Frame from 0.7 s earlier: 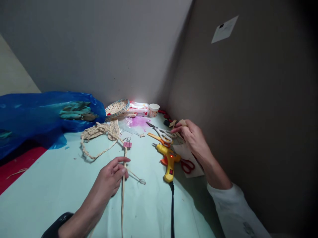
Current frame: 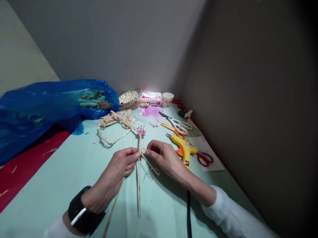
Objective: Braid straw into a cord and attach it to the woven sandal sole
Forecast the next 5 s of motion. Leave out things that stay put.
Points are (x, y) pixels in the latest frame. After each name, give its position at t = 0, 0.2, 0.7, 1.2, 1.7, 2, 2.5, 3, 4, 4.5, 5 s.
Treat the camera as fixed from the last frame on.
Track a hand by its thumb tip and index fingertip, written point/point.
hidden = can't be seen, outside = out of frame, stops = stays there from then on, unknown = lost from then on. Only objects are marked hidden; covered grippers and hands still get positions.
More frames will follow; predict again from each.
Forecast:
left hand: (144, 153)/(142, 155) (144, 153)/(142, 155) (145, 154)/(141, 151) (144, 154)/(143, 155) (143, 155)/(142, 155) (146, 157)/(143, 155) (143, 157)/(142, 157) (144, 156)/(143, 156) (141, 158)/(141, 154) (143, 171)/(149, 173) (149, 153)/(145, 158)
right hand: (146, 151)/(149, 154) (147, 153)/(149, 156) (149, 157)/(146, 161) (144, 158)/(145, 164) (137, 156)/(144, 160) (148, 158)/(146, 160) (144, 159)/(147, 163) (144, 160)/(144, 167) (144, 156)/(143, 166) (144, 155)/(144, 165) (144, 155)/(141, 165)

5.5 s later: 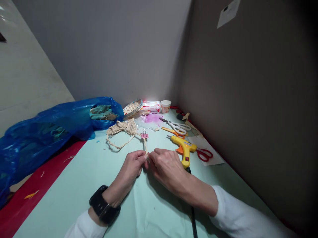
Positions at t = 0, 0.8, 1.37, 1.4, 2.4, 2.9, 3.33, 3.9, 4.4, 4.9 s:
left hand: (150, 156)/(147, 164) (148, 156)/(148, 153) (141, 159)/(146, 166) (142, 160)/(146, 166) (149, 157)/(144, 165) (147, 159)/(143, 167) (146, 159)/(144, 164) (144, 161)/(142, 170) (155, 171)/(154, 184) (150, 159)/(147, 163)
right hand: (152, 162)/(152, 165) (145, 154)/(142, 154) (145, 156)/(147, 167) (145, 156)/(147, 167) (146, 160)/(145, 165) (147, 166)/(150, 173) (147, 163)/(149, 167) (146, 158)/(152, 168) (146, 156)/(142, 162) (145, 162)/(144, 167)

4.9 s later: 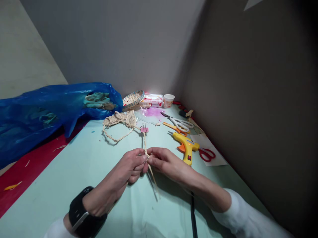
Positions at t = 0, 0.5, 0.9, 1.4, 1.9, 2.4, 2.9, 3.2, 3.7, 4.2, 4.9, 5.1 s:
left hand: (151, 156)/(147, 160) (149, 159)/(149, 165) (151, 157)/(153, 160) (149, 163)/(147, 155) (144, 160)/(144, 171) (153, 171)/(145, 186) (154, 157)/(147, 159) (152, 159)/(150, 160) (152, 159)/(148, 165) (150, 158)/(145, 169) stops
right hand: (146, 159)/(144, 164) (151, 179)/(145, 173) (147, 153)/(148, 159) (146, 157)/(152, 172) (147, 156)/(148, 172) (147, 155)/(147, 164) (147, 158)/(151, 169) (156, 165)/(154, 170) (155, 173)/(152, 174) (179, 136)/(178, 140) (204, 128)/(199, 130) (203, 120)/(199, 122)

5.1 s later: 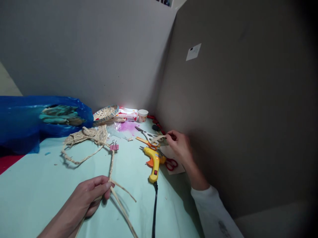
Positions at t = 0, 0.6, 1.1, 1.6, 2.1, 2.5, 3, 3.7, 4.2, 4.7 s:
loose straw strip: (162, 137) (137, 177) (128, 189) (122, 176) (119, 179) (117, 196) (113, 190) (109, 201) (106, 211) (106, 216)
left hand: (115, 178)/(109, 194) (113, 182)/(111, 191) (112, 183)/(110, 192) (113, 181)/(112, 189) (113, 180)/(112, 189) (113, 181)/(109, 192) (112, 184)/(111, 190) (116, 182)/(117, 187) (114, 180)/(116, 182) (111, 181)/(109, 178)
right hand: (167, 135)/(165, 137) (141, 159)/(141, 162) (129, 187)/(127, 189) (120, 172)/(122, 177) (120, 176)/(120, 179) (116, 180)/(118, 186) (112, 188)/(115, 192) (117, 190)/(116, 196) (113, 181)/(116, 184) (108, 185)/(109, 194)

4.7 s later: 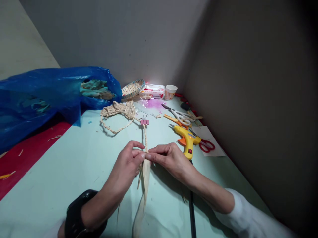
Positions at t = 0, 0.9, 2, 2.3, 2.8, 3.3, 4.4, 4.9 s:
loose straw strip: (146, 180) (148, 211) (138, 183) (135, 177) (131, 193) (93, 188) hidden hidden
left hand: (147, 152)/(144, 149) (153, 166)/(152, 174) (147, 158)/(149, 164) (147, 155)/(149, 158) (146, 158)/(145, 148) (138, 161)/(140, 168) (149, 160)/(148, 168) (146, 160)/(147, 165)
right hand: (145, 154)/(145, 163) (148, 155)/(145, 160) (153, 172)/(147, 170) (141, 184)/(140, 183) (143, 155)/(143, 156) (147, 155)/(145, 163) (152, 162)/(151, 168) (142, 184)/(138, 180)

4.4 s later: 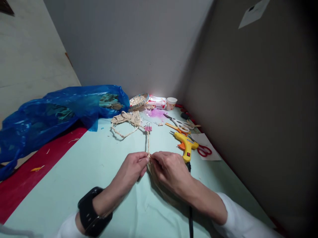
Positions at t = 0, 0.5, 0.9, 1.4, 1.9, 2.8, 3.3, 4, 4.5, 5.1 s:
loose straw strip: hidden hidden (139, 185) hidden hidden hidden hidden (149, 192) (145, 190) (143, 192)
left hand: (152, 159)/(152, 166) (150, 159)/(151, 164) (152, 159)/(151, 157) (145, 163)/(148, 160) (144, 165)/(146, 173) (152, 160)/(149, 163) (150, 161)/(153, 164) (151, 162)/(151, 158) (144, 163)/(147, 167) (150, 170)/(148, 179)
right hand: (155, 161)/(154, 167) (147, 178)/(143, 176) (147, 157)/(148, 165) (148, 159)/(154, 173) (148, 158)/(154, 172) (150, 164)/(150, 175) (153, 176)/(148, 177) (148, 161)/(148, 166) (150, 160)/(156, 173) (148, 160)/(146, 169)

